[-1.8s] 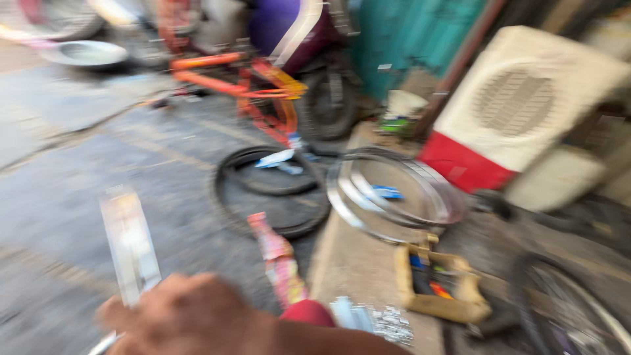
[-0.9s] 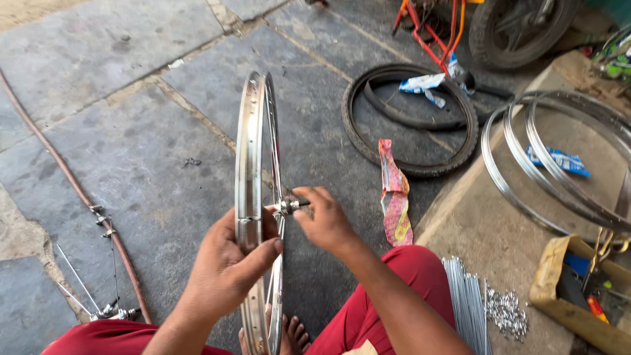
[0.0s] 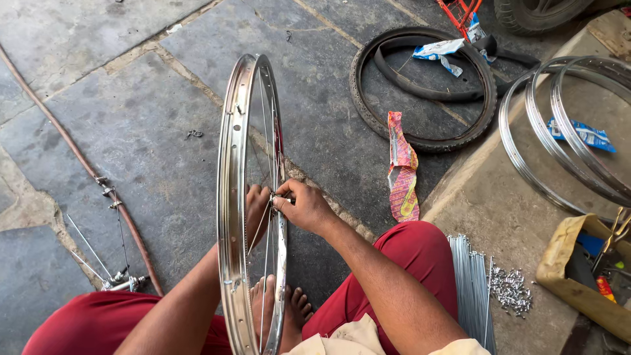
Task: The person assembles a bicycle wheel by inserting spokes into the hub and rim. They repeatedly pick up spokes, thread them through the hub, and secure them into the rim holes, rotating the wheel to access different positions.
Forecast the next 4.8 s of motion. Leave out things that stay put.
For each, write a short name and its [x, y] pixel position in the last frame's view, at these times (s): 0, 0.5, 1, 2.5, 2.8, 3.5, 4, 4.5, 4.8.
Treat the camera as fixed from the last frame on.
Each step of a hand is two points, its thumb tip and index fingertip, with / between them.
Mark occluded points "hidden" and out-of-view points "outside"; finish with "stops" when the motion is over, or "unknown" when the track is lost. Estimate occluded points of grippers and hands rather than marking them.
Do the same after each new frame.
partly spoked silver bicycle wheel: [254, 202] [272, 203] [268, 181] [278, 184] [268, 177] hidden hidden [241, 150] [287, 181]
left hand: [268, 189]/[277, 202] [275, 201]/[279, 204] [255, 179]/[256, 180] [261, 185]/[261, 193] [253, 177]/[254, 181] unknown
right hand: [277, 201]/[282, 194] [298, 124]/[291, 151] [303, 184]/[293, 207] [285, 82]/[284, 119] [266, 185]/[285, 215] unknown

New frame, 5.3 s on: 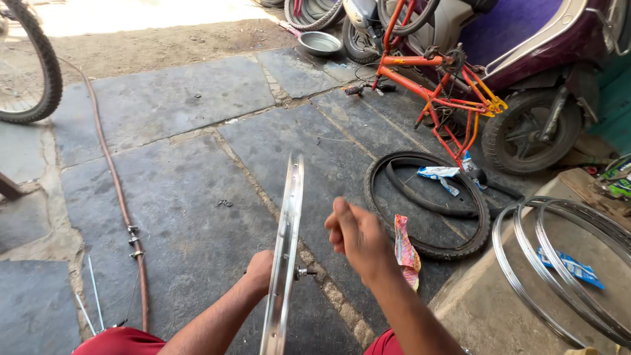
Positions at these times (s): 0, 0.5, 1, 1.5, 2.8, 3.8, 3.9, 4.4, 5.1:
partly spoked silver bicycle wheel: [284, 268] [296, 264] [300, 261] [303, 275] [299, 286] [265, 285] stops
left hand: [284, 271]/[281, 269] [279, 261]/[279, 261] [280, 259]/[279, 267] [280, 283]/[277, 282] [264, 247]/[273, 247] [235, 263]/[258, 269] [235, 264]/[260, 269] [232, 260]/[259, 268] [233, 258]/[262, 267]
right hand: [341, 201]/[329, 230] [293, 268]/[305, 274] [315, 310]/[320, 289] [300, 285]/[303, 283] [351, 305]/[363, 286] outside outside outside outside

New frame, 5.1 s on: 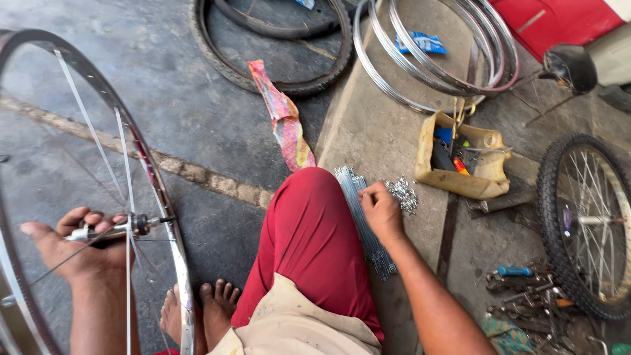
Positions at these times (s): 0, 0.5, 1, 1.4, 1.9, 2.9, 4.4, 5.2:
partly spoked silver bicycle wheel: [110, 230] [124, 230] [184, 218] [210, 196] [203, 199] [175, 218] [128, 190] [129, 215]
thin steel spoke: hidden hidden hidden [412, 163] [335, 176] [286, 179] [167, 207] hidden
left hand: [20, 235]/[80, 219] [18, 215]/[93, 198] [70, 155]/[125, 164] [247, 135]/[250, 149] [252, 136]/[247, 152] [214, 155]/[227, 161] [47, 179]/[105, 163] [65, 208]/[120, 193]
right hand: [368, 191]/[369, 189] outside/[26, 4] [288, 121]/[280, 74] [405, 187]/[398, 189] [276, 189]/[280, 180] [264, 190]/[261, 179] [167, 206]/[166, 201] [138, 285]/[131, 257]

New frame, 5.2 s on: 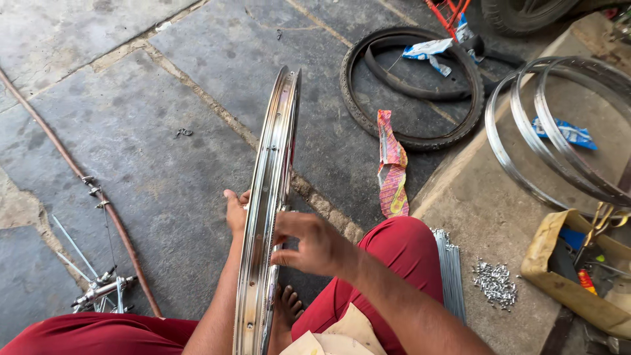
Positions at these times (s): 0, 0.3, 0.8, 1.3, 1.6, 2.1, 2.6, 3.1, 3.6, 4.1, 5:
partly spoked silver bicycle wheel: [264, 207] [261, 210] [285, 215] [286, 215] [288, 215] [285, 215] [270, 221] [256, 240] [241, 194] [267, 187] [242, 206]
left hand: [221, 184]/[256, 187] [219, 185]/[255, 186] [222, 196]/[251, 196] [222, 196]/[249, 195] [223, 194]/[251, 194] [223, 194]/[251, 194] [231, 181]/[256, 192] [233, 270]/[237, 223] [284, 278]/[270, 282] [286, 251]/[282, 242] [293, 236]/[295, 200]
right hand: [266, 265]/[268, 241] [261, 250]/[264, 247] [250, 225]/[249, 212] [238, 228]/[246, 221] [250, 235]/[246, 245] [264, 246]/[251, 229] [269, 244]/[261, 231] [246, 256]/[237, 240] [496, 302]/[499, 296] [495, 305]/[497, 307] [283, 195]/[285, 186]

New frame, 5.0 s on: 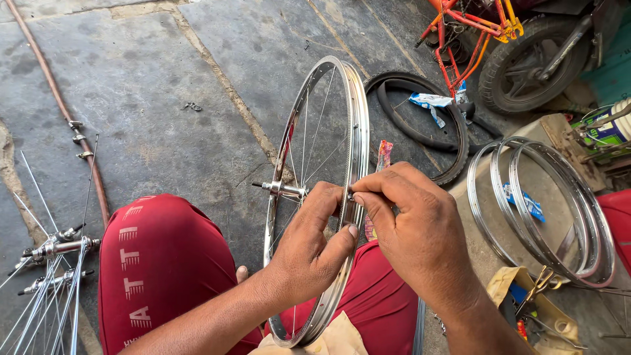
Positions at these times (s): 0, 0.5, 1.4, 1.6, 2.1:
partly spoked silver bicycle wheel: [306, 195] [301, 189] [293, 181] [297, 185] [293, 193]
left hand: [350, 233]/[353, 202] [343, 227]/[350, 197] [326, 188]/[333, 190] [327, 188]/[334, 194] [314, 201]/[320, 191]
right hand: [360, 195]/[362, 188] [351, 205]/[346, 186] [336, 205]/[338, 183] [339, 206]/[337, 184] [339, 219]/[347, 210]

